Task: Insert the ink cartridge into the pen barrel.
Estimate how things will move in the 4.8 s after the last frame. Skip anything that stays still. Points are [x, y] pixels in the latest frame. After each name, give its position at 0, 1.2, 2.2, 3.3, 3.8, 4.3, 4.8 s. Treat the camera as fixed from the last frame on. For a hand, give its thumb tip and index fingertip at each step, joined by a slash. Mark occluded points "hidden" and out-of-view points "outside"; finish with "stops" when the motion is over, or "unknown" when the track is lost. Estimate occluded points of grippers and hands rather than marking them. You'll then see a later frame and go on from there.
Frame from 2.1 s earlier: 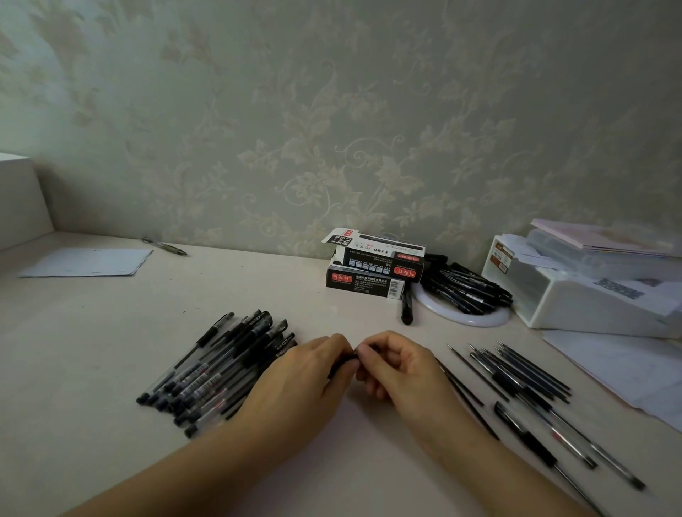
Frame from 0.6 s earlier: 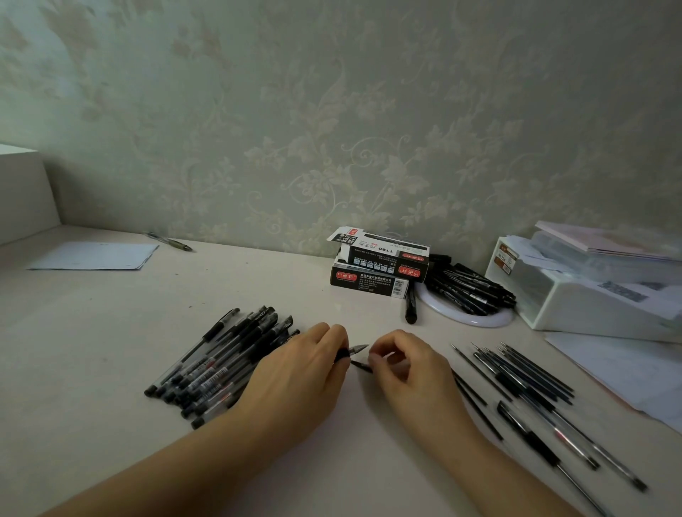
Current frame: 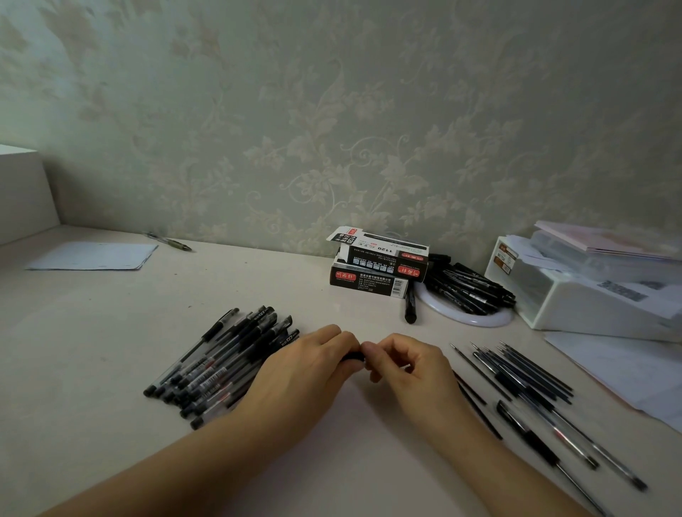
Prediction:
clear pen barrel with black grip: [350, 357] [348, 356] [350, 345] [304, 350] [325, 318] [349, 346] [346, 346]
small silver pen tip cone: [365, 357] [365, 357] [367, 375] stops
thin black ink cartridge: hidden hidden [374, 338] [434, 349] hidden hidden hidden
thin black ink cartridge: hidden hidden hidden [314, 358] [341, 329] [405, 331] [406, 332]
left hand: [364, 353]/[363, 351] [361, 355]/[358, 361] [362, 346]/[365, 343] [317, 347]/[304, 355] [334, 325]/[319, 327] [357, 345]/[363, 338] [358, 346]/[366, 341]
right hand: [362, 344]/[362, 365] [364, 348]/[364, 354] [366, 342]/[364, 339] [431, 342]/[434, 340] [381, 329]/[380, 328] [445, 309]/[426, 322] [447, 311]/[429, 324]

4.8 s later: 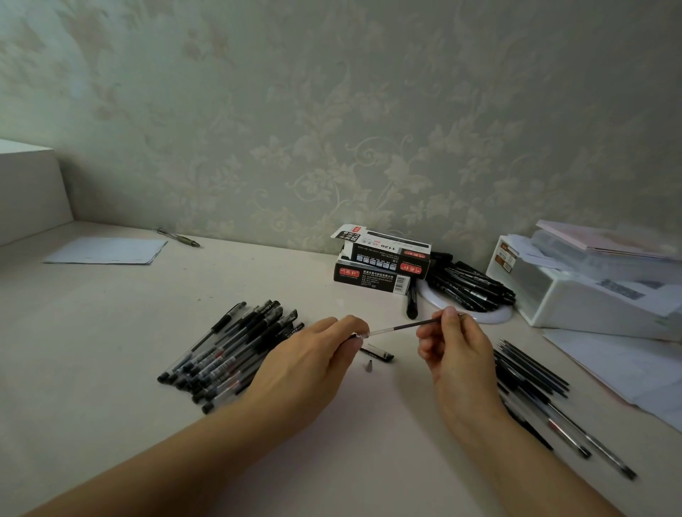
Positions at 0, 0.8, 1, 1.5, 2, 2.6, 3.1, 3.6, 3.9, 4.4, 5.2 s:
small silver pen tip cone: [369, 366] [369, 366] [372, 357] [381, 336] [381, 336] [370, 349] [369, 348] [368, 348] [357, 328] [361, 346] hidden
thin black ink cartridge: [407, 326] [373, 328] [360, 324] [367, 337] [364, 337] hidden hidden hidden hidden hidden hidden
left hand: [360, 338]/[369, 333] [361, 335]/[367, 333] [354, 331]/[358, 326] [359, 339]/[365, 333] [356, 340]/[362, 334] [366, 349]/[371, 346] [366, 348]/[371, 346] [366, 349]/[369, 347] [348, 328]/[352, 323] [352, 338]/[360, 332] [361, 342]/[367, 340]
right hand: [447, 307]/[429, 319] [382, 321]/[377, 321] [361, 362]/[372, 351] [382, 337]/[379, 332] [382, 340]/[380, 332] [372, 337]/[371, 365] [370, 335]/[369, 363] [369, 340]/[371, 365] [372, 347]/[375, 337] [373, 351]/[370, 345] [366, 357]/[363, 347]

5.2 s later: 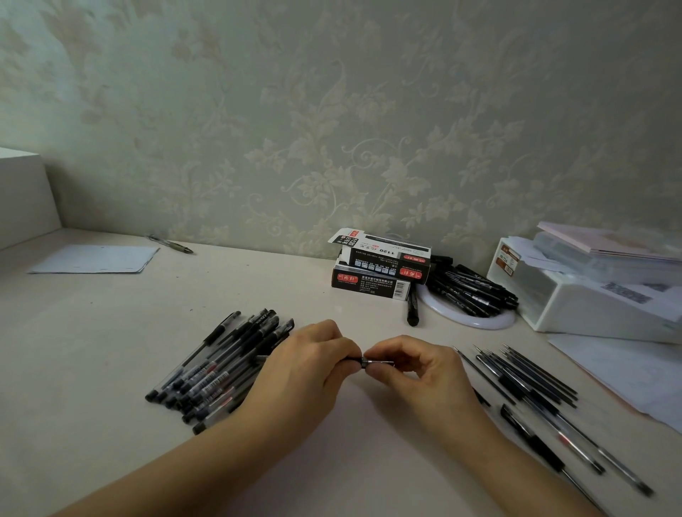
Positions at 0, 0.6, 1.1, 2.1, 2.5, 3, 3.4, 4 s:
clear pen barrel with black grip: [347, 360] [312, 343] [313, 347] hidden hidden [281, 376] [281, 376] hidden
pen cap with black clip: [377, 364] [327, 336] [322, 340] hidden hidden [319, 343] [319, 343] hidden
clear pen barrel with black grip: [557, 465] [557, 465] hidden hidden [428, 371] [367, 364] [368, 383] [349, 355]
pen cap with black clip: [514, 420] [514, 420] [506, 395] [491, 349] [433, 307] [399, 352] [387, 378] [391, 353]
left hand: [361, 354]/[367, 351] [319, 332]/[319, 330] [324, 339]/[327, 330] [372, 387]/[357, 357] [385, 344]/[367, 356] [361, 365]/[372, 352] [391, 383]/[382, 376] [362, 354]/[342, 355]
right hand: [367, 369]/[363, 359] [384, 356]/[380, 346] [445, 364]/[454, 362] [499, 346]/[496, 351] [434, 315]/[424, 310] [385, 341]/[375, 338] [376, 338]/[374, 365] [389, 344]/[392, 352]

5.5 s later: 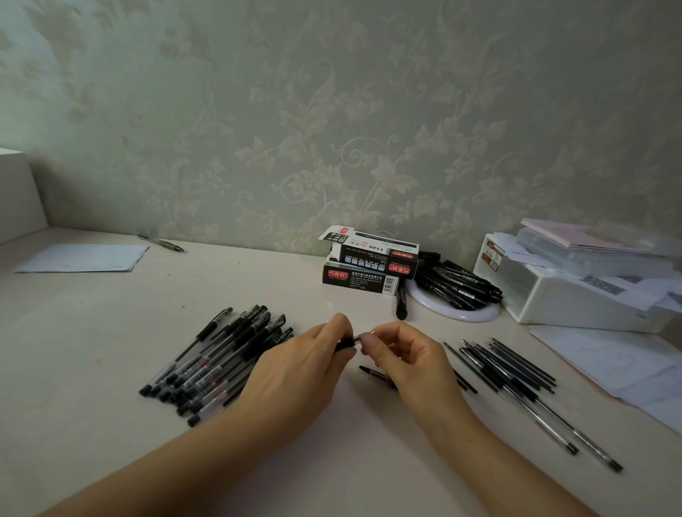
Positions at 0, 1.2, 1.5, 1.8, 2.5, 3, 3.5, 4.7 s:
clear pen barrel with black grip: [343, 344] [341, 343] [340, 339] [353, 338] [306, 326] [266, 343] [180, 407] [323, 360]
small silver pen tip cone: [360, 339] [353, 372] stops
thin black ink cartridge: hidden [354, 338] [353, 334] [373, 328] [430, 338] hidden hidden hidden
thin black ink cartridge: hidden hidden hidden hidden hidden [263, 402] hidden [389, 346]
left hand: [357, 346]/[348, 344] [346, 343]/[358, 331] [345, 340]/[360, 328] [354, 344]/[376, 322] [311, 322]/[312, 319] [274, 348]/[257, 353] [254, 371]/[261, 366] [357, 372]/[351, 355]
right hand: [360, 336]/[361, 345] [358, 374]/[345, 372] [360, 354]/[351, 337] [366, 330]/[355, 333] [429, 341]/[434, 347] [415, 342]/[418, 348] [371, 352]/[369, 360] [387, 340]/[372, 350]

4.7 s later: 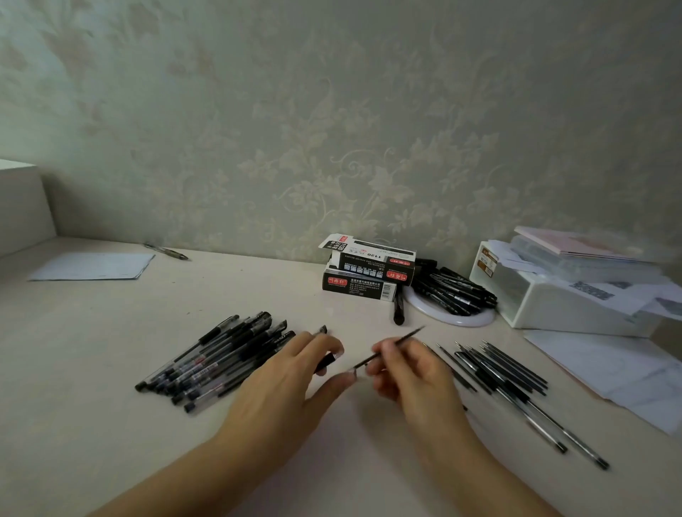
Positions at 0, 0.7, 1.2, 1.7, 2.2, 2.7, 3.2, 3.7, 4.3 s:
clear pen barrel with black grip: [323, 362] [320, 370] [324, 375] [315, 366] [319, 376] stops
thin black ink cartridge: [386, 350] [395, 344] [368, 352] [343, 353] [346, 366] [347, 366] hidden hidden hidden
left hand: [355, 374]/[349, 358] [346, 365]/[352, 364] [350, 371]/[345, 374] [337, 363]/[339, 355] [343, 372]/[359, 365] [345, 375]/[354, 366] [345, 375]/[354, 376] stops
right hand: [383, 343]/[369, 353] [404, 336]/[390, 341] [348, 367]/[340, 366] [350, 376]/[347, 366] [357, 365]/[353, 360] [355, 369]/[351, 360] [350, 361]/[349, 386] [346, 359]/[351, 386] [346, 366]/[348, 385]

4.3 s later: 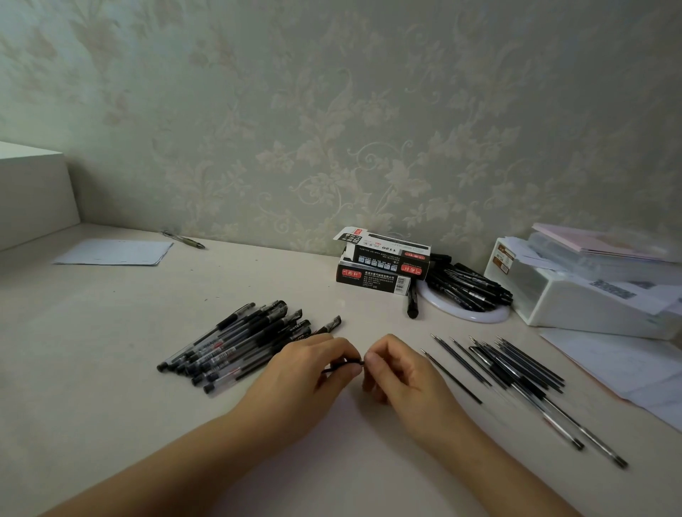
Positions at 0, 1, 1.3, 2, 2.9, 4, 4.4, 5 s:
clear pen barrel with black grip: [339, 364] [332, 356] [336, 362] [343, 373] [317, 347] [318, 338] stops
pen cap with black clip: hidden [388, 368] [382, 359] [369, 376] [333, 333] [340, 323] stops
small silver pen tip cone: [363, 362] [357, 350] [359, 359] hidden hidden hidden hidden hidden
clear pen with black grip: [539, 407] [539, 407] [539, 407] [539, 407] hidden [498, 330] [371, 352] [350, 361]
pen cap with black clip: [499, 372] [499, 372] [499, 372] [499, 372] hidden [486, 309] [407, 321] [381, 350]
left hand: [360, 365]/[364, 366] [339, 354]/[349, 346] [344, 362]/[348, 357] [353, 374]/[361, 375] [315, 344]/[322, 332] [337, 350]/[341, 348] [362, 342]/[357, 340] [370, 359]/[342, 372]
right hand: [362, 355]/[364, 373] [379, 367]/[382, 361] [374, 361]/[373, 361] [363, 380]/[355, 378] [491, 346]/[484, 343] [490, 312]/[493, 316] [406, 321]/[407, 312] [371, 349]/[364, 356]

